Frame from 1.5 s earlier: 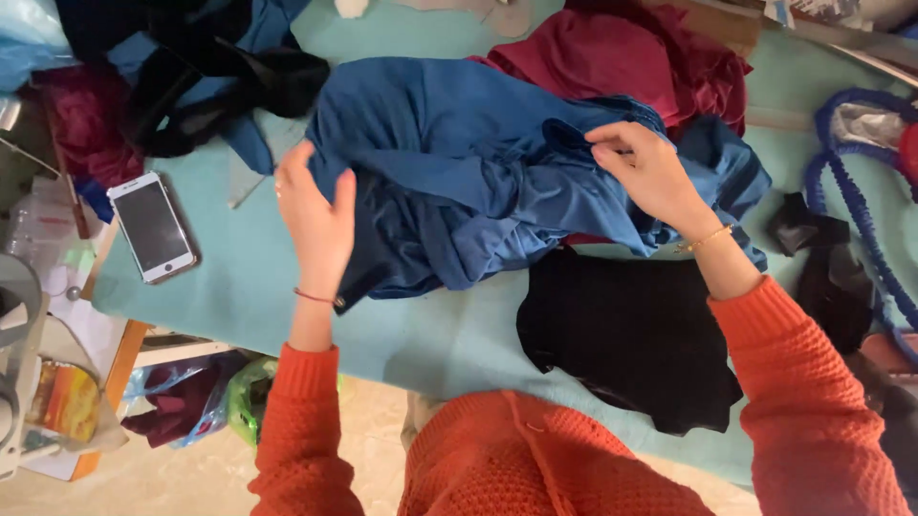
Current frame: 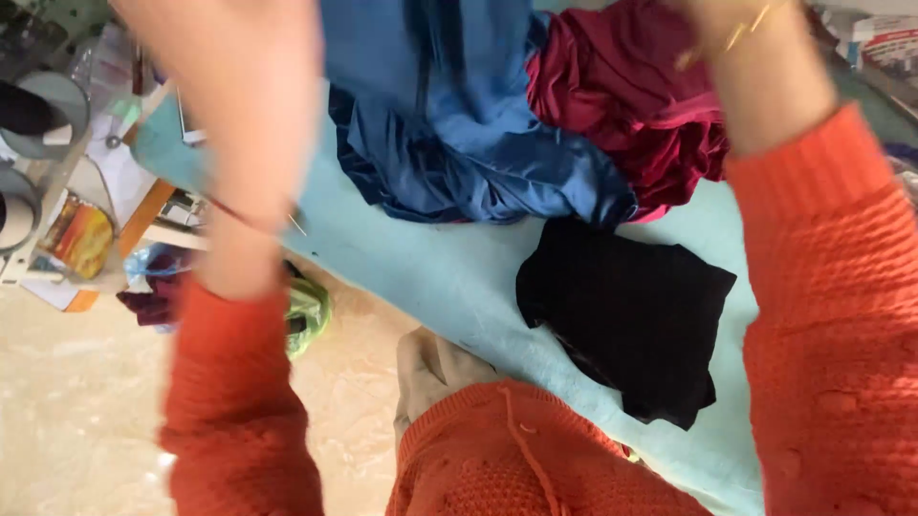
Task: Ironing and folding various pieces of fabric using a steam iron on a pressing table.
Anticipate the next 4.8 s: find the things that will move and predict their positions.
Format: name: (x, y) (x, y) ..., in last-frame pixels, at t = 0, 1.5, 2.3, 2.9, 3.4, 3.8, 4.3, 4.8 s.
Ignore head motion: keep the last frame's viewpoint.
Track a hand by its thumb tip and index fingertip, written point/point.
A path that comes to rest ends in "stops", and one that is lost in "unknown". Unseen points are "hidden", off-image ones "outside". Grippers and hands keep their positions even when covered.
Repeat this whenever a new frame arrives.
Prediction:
blue velvet garment: (452, 122) (472, 157) (473, 164) (486, 160) (521, 165) stops
black velvet pressing pad: (624, 318) (624, 318) (630, 324) (669, 310) (616, 350) (625, 348) (626, 333) (616, 336)
left hand: (360, 76)/(350, 45) (470, 250)/(472, 251) (504, 255)/(512, 263) (627, 200)/(612, 176) (646, 248)/(654, 204) (661, 246)/(666, 197) (591, 223)/(597, 198) (646, 271)/(634, 264)
right hand: (654, 45)/(650, 30) (615, 180)/(595, 159) (613, 270)/(601, 240) (684, 262)/(693, 213) (716, 276)/(682, 251) (640, 235)/(648, 202) (658, 223)/(665, 221) (698, 129)/(672, 150)

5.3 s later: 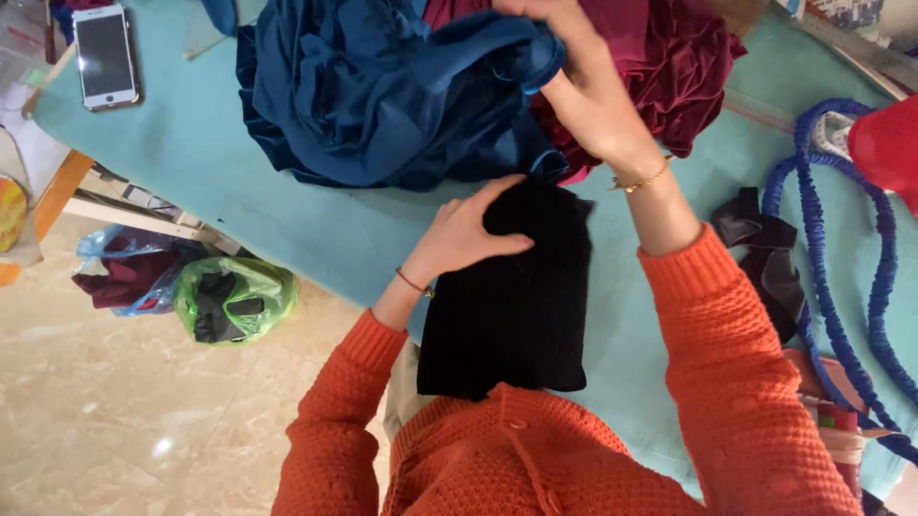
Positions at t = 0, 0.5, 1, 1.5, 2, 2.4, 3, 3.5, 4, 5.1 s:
blue velvet garment: (380, 93) (381, 143) (393, 130) (416, 134) (424, 122) (423, 118) (432, 108) (434, 109) (436, 105) (431, 99)
black velvet pressing pad: (509, 294) (531, 342) (538, 335) (523, 320) (530, 325) (525, 319) (538, 310) stops
left hand: (527, 235)/(520, 174) (548, 255)/(569, 281) (576, 251)/(611, 209) (520, 237)/(557, 206) (528, 228)/(549, 199) (487, 229)/(494, 207) (480, 217)/(475, 204) (532, 208)/(514, 202) (511, 199)/(493, 207) (544, 221)/(555, 195)
right hand: (534, 48)/(503, 7) (535, 199)/(554, 220) (596, 140)/(625, 160) (669, 277)/(666, 276) (676, 307)/(660, 290) (668, 297)/(684, 234) (764, 273)/(749, 252) (686, 314)/(635, 273) (624, 295)/(612, 255) (596, 259)/(592, 235)

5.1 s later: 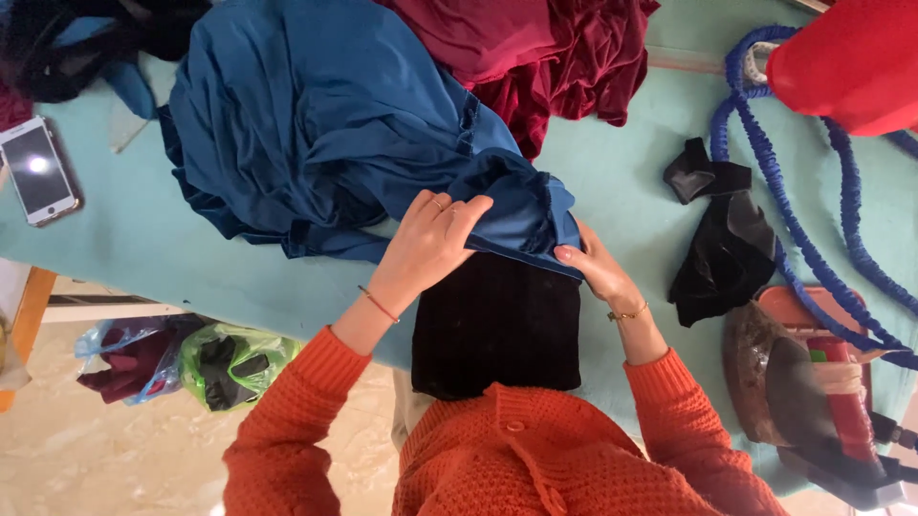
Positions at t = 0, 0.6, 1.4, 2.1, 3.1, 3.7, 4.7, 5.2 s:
blue velvet garment: (344, 136) (344, 134) (343, 134) (347, 130) (361, 127) (353, 121) stops
black velvet pressing pad: (496, 318) (496, 318) (496, 318) (496, 318) (466, 281) (454, 271) stops
left hand: (484, 229)/(486, 202) (422, 228)/(443, 198) (478, 259)/(476, 246) (481, 276)/(460, 257) (495, 241)/(482, 204) (555, 334)/(556, 272) (548, 214)/(535, 208) (519, 207)/(528, 198)
right hand: (550, 249)/(545, 224) (538, 242)/(540, 216) (555, 264)/(567, 214) (575, 274)/(576, 264) (561, 313)/(547, 315) (629, 209)/(624, 215) (519, 316)/(539, 288) (533, 316)/(539, 297)

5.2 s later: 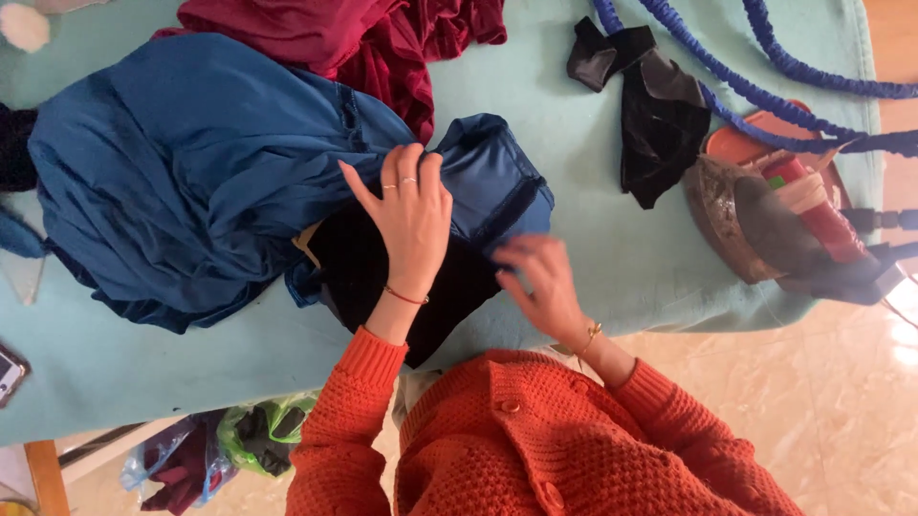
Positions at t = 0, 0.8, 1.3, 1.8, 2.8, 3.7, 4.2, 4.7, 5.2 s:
blue velvet garment: (222, 172) (228, 183) (227, 168) (205, 185) stops
dark grey press cloth: (653, 115) (653, 115) (644, 100) (596, 155) (496, 204) (508, 203) (493, 205) (475, 202) (468, 207)
steam iron: (772, 222) (772, 222) (772, 222) (772, 222) (772, 222) (772, 222) (773, 217) (651, 230) (597, 192)
left hand: (428, 181)/(431, 168) (503, 270)/(496, 232) (517, 279)/(502, 241) (566, 184)/(559, 128) (483, 287)/(449, 273) (443, 208)/(462, 177) (521, 276)/(516, 218) (507, 279)/(497, 235) (446, 255)/(428, 227)
right hand: (493, 277)/(490, 257) (813, 186)/(869, 163) (656, 93)/(666, 70) (598, 121)/(606, 111) (548, 271)/(547, 238) (600, 266)/(587, 263) (767, 194)/(816, 149) (670, 225)/(683, 209) (592, 229)/(607, 191)

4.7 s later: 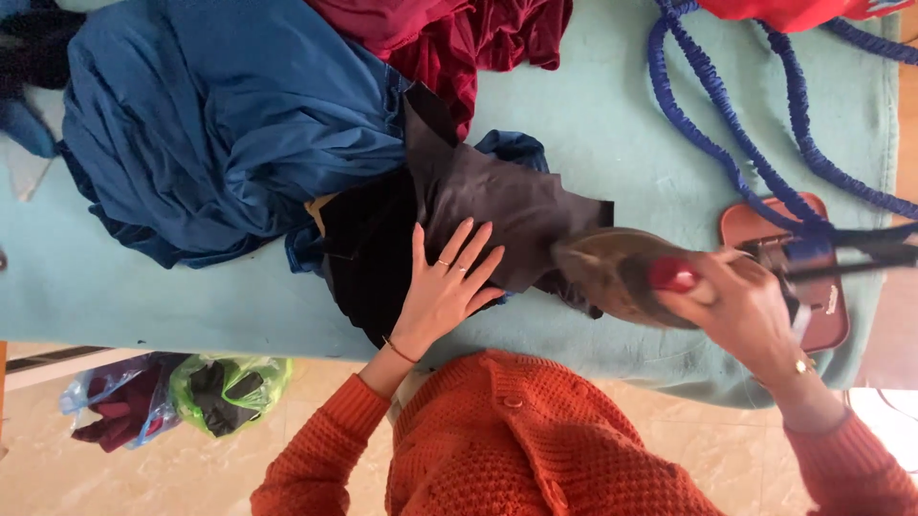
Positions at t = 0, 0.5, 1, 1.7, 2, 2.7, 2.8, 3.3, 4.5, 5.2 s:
blue velvet garment: (227, 129) (227, 129) (227, 129) (227, 129) (227, 129) (227, 129) (227, 129) (227, 129) (252, 124) (257, 121)
black velvet pressing pad: (380, 255) (380, 255) (380, 255) (380, 255) (380, 255) (380, 255) (380, 255) (380, 255) (390, 275) (419, 272)
dark grey press cloth: (495, 208) (489, 209) (489, 209) (489, 209) (489, 209) (489, 209) (489, 209) (526, 221) (580, 161) (580, 161)
steam iron: (653, 280) (597, 229) (581, 232) (597, 222) (631, 220) (789, 297) (790, 304) (775, 294) stops
left hand: (504, 292)/(505, 246) (452, 253)/(442, 222) (448, 252)/(442, 222) (439, 250)/(434, 218) (441, 251)/(435, 222) (445, 230)/(452, 226) (446, 224)/(449, 232) (470, 201)/(455, 203) (418, 230)/(392, 178) (401, 257)/(399, 209)
right hand: (673, 279)/(689, 266) (599, 263)/(622, 231) (567, 273)/(590, 236) (580, 262)/(604, 228) (613, 246)/(650, 220) (774, 266)/(812, 258) (766, 265)/(806, 250) (542, 322)/(552, 299) (573, 216)/(561, 221) outside

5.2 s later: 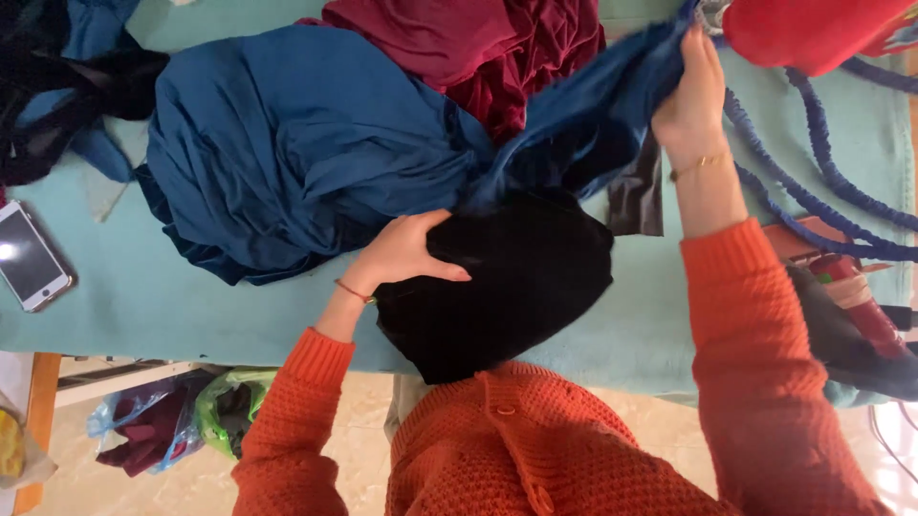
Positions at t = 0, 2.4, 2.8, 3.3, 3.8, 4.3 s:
blue velvet garment: (330, 151) (551, 15) (430, 96) (406, 113) (407, 122) (391, 126)
black velvet pressing pad: (495, 284) (538, 297) stops
left hand: (472, 272)/(462, 228) outside (658, 142)/(631, 148) (524, 65)/(528, 31) (563, 78)/(555, 85) (485, 93)/(470, 109)

